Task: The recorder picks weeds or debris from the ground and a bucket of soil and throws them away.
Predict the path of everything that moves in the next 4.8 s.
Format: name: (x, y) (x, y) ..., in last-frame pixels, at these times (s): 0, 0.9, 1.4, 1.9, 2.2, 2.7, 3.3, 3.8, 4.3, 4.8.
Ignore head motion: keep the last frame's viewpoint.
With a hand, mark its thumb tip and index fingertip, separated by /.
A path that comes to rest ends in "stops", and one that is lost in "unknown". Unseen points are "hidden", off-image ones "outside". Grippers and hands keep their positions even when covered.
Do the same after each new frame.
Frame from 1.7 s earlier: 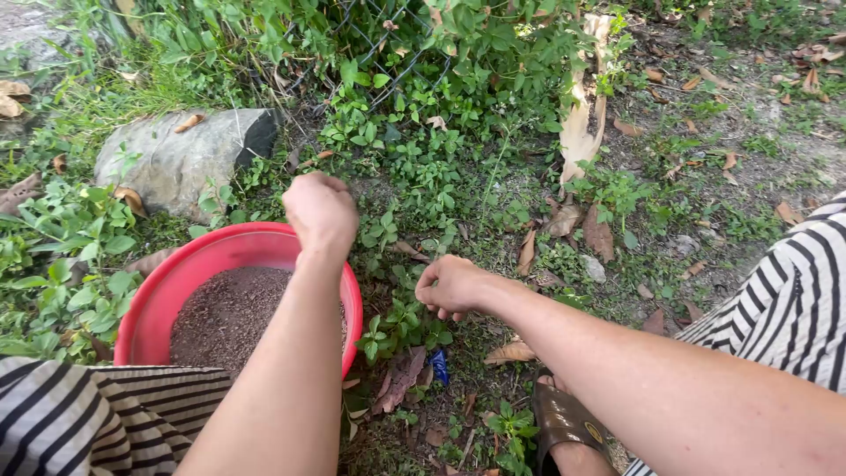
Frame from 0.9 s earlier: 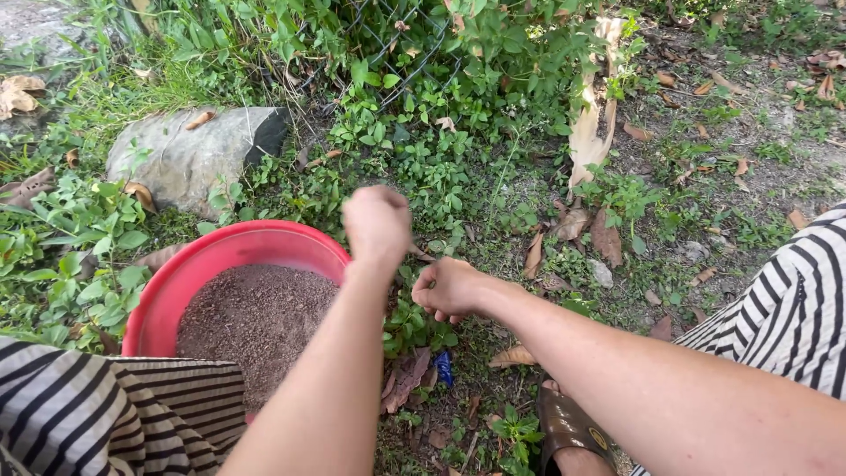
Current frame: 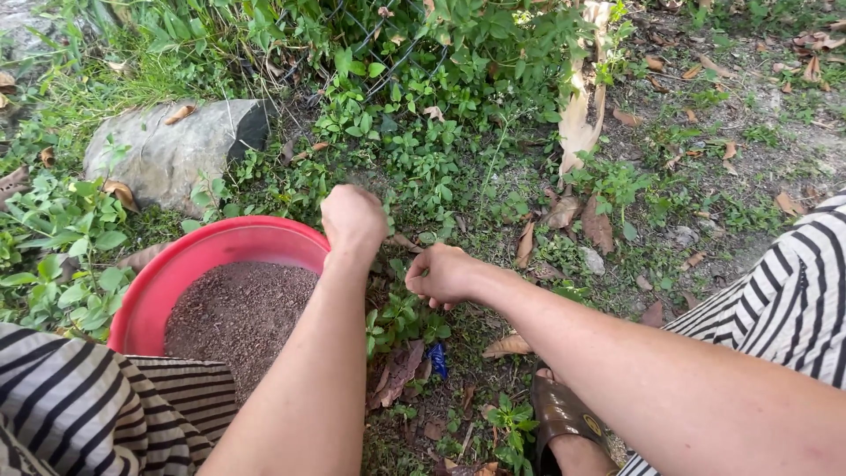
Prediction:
left hand: (374, 194)/(379, 200) (362, 185)/(364, 186) (305, 239)/(295, 241) (305, 324)/(303, 325) (344, 207)/(340, 214) (335, 180)/(344, 181) (399, 175)/(400, 180) (389, 177)/(387, 187) (365, 173)/(366, 182) (331, 171)/(335, 171)
right hand: (412, 288)/(413, 288) (406, 290)/(408, 292) (405, 293)/(407, 297) stops

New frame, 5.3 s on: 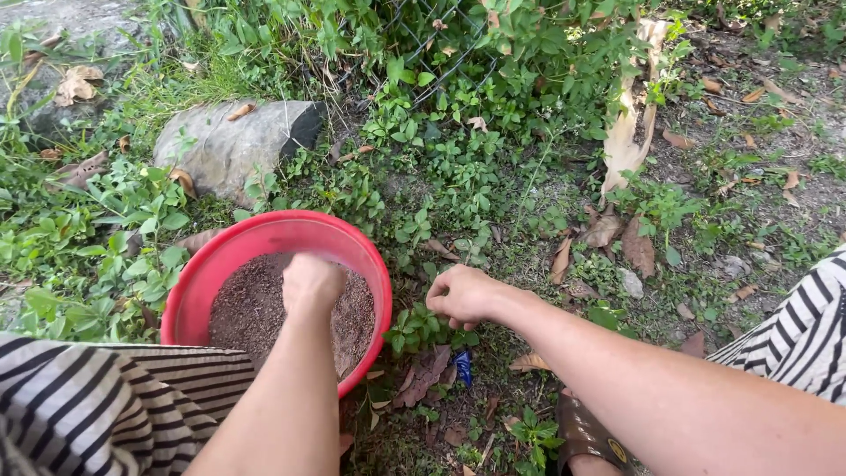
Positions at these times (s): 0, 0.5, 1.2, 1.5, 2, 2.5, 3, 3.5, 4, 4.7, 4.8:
left hand: (338, 276)/(322, 272) (344, 319)/(342, 322) (360, 178)/(366, 173) (463, 187)/(473, 185) (424, 170)/(429, 175) (401, 175)/(404, 185) (333, 236)/(322, 237) (342, 324)/(341, 327) (402, 185)/(405, 194) (449, 181)/(455, 182) (409, 185)/(417, 182)

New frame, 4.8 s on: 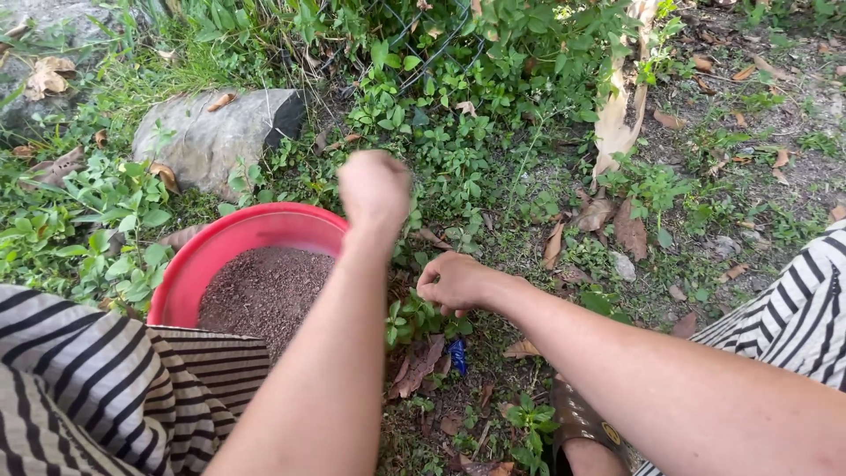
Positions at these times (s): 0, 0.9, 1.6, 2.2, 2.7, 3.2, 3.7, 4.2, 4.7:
left hand: (393, 175)/(402, 172) (430, 195)/(440, 190) (384, 191)/(396, 183) (376, 181)/(387, 170) (418, 181)/(429, 172) (447, 185)/(462, 175) (332, 214)/(337, 209) (328, 234)/(321, 233) (312, 206)/(316, 200)
right hand: (423, 293)/(423, 295) (410, 297)/(413, 288) (418, 295)/(420, 297) (420, 297)/(421, 296) (419, 292)/(421, 295) (406, 276)/(418, 282) (336, 336)/(346, 333) (296, 353)/(312, 330) (334, 273)/(342, 274)

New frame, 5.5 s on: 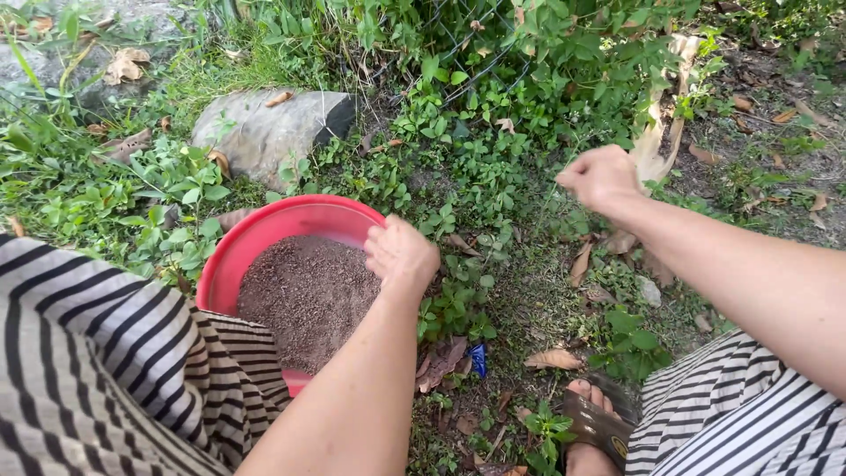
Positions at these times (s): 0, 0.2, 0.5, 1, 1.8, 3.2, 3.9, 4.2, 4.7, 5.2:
red plastic basin of soil: (304, 292) (304, 292) (303, 294) (302, 293) (304, 295) (304, 292) (305, 295) (301, 295) (306, 294) (312, 277)
left hand: (419, 246)/(395, 233) (418, 282)/(388, 265) (417, 311)/(390, 287) (418, 314)/(389, 286) (420, 312)/(391, 287) (419, 313)/(390, 287) (420, 315)/(391, 289) (418, 313)/(390, 289) (414, 303)/(391, 289) (408, 279)/(389, 250)
right hand: (552, 180)/(559, 178) (504, 193)/(506, 196) (522, 182)/(524, 185) (514, 181)/(517, 183) (479, 220)/(481, 222) (551, 164)/(549, 165) (574, 109)/(572, 109) (614, 97)/(607, 93) (397, 259)/(394, 257) (348, 261)/(357, 275)

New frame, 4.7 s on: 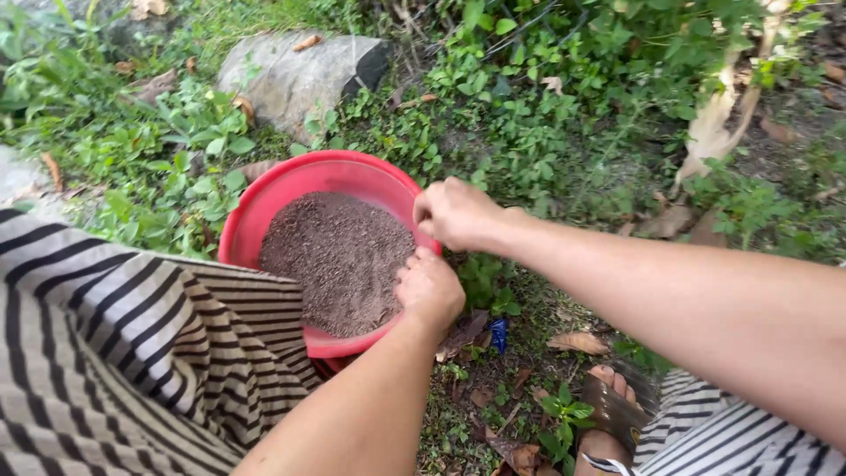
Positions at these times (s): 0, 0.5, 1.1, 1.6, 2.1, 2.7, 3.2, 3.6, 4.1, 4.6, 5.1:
red plastic basin of soil: (330, 254) (337, 236) (333, 245) (325, 259) (330, 251) (327, 254) (333, 255) (326, 255) (333, 254) (336, 251) (327, 259)
left hand: (440, 273)/(417, 257) (435, 248)/(417, 216) (434, 259)/(426, 256) (427, 255)/(424, 259) (429, 258)/(423, 260) (431, 259)/(421, 257) (435, 265)/(424, 261) stops
right hand: (427, 226)/(423, 224) (374, 224)/(383, 239) (384, 208)/(384, 206) (522, 144)/(519, 155) (605, 139)/(606, 140) (599, 133)/(599, 137) (512, 150)/(517, 154) (552, 130)/(553, 138) (608, 149)/(608, 153) (543, 138)/(539, 143) (597, 142)/(588, 148)

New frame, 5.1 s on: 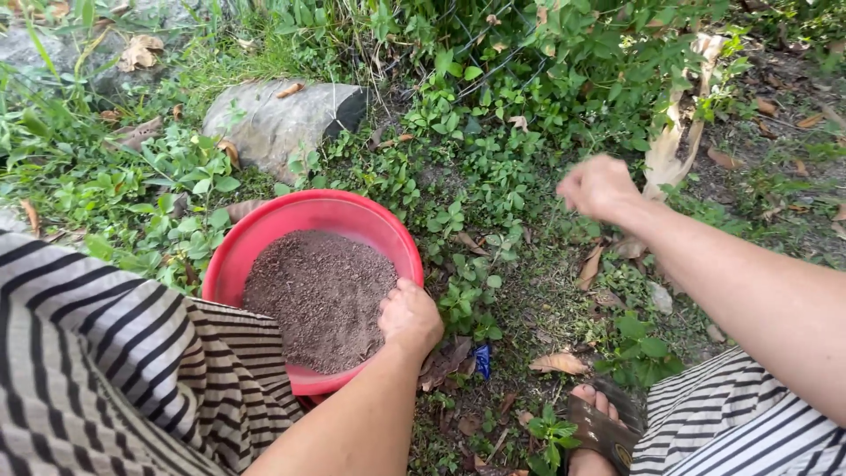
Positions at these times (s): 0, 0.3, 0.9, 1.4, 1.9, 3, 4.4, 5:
red plastic basin of soil: (312, 291) (313, 286) (319, 286) (317, 287) (334, 281) (327, 282) (333, 294) (335, 294)
left hand: (416, 294)/(405, 288) (415, 287)/(406, 285) (420, 292)/(407, 286) (417, 294)/(406, 288) (386, 233)/(372, 234) (411, 206)/(404, 206) (443, 295)/(417, 279) (443, 293)/(417, 279)
right hand: (566, 172)/(558, 177) (490, 188)/(486, 193) (455, 144)/(453, 153) (431, 233)/(426, 217) (410, 269)/(407, 268) (486, 180)/(486, 186) (482, 174)/(490, 177) (486, 164)/(483, 168)

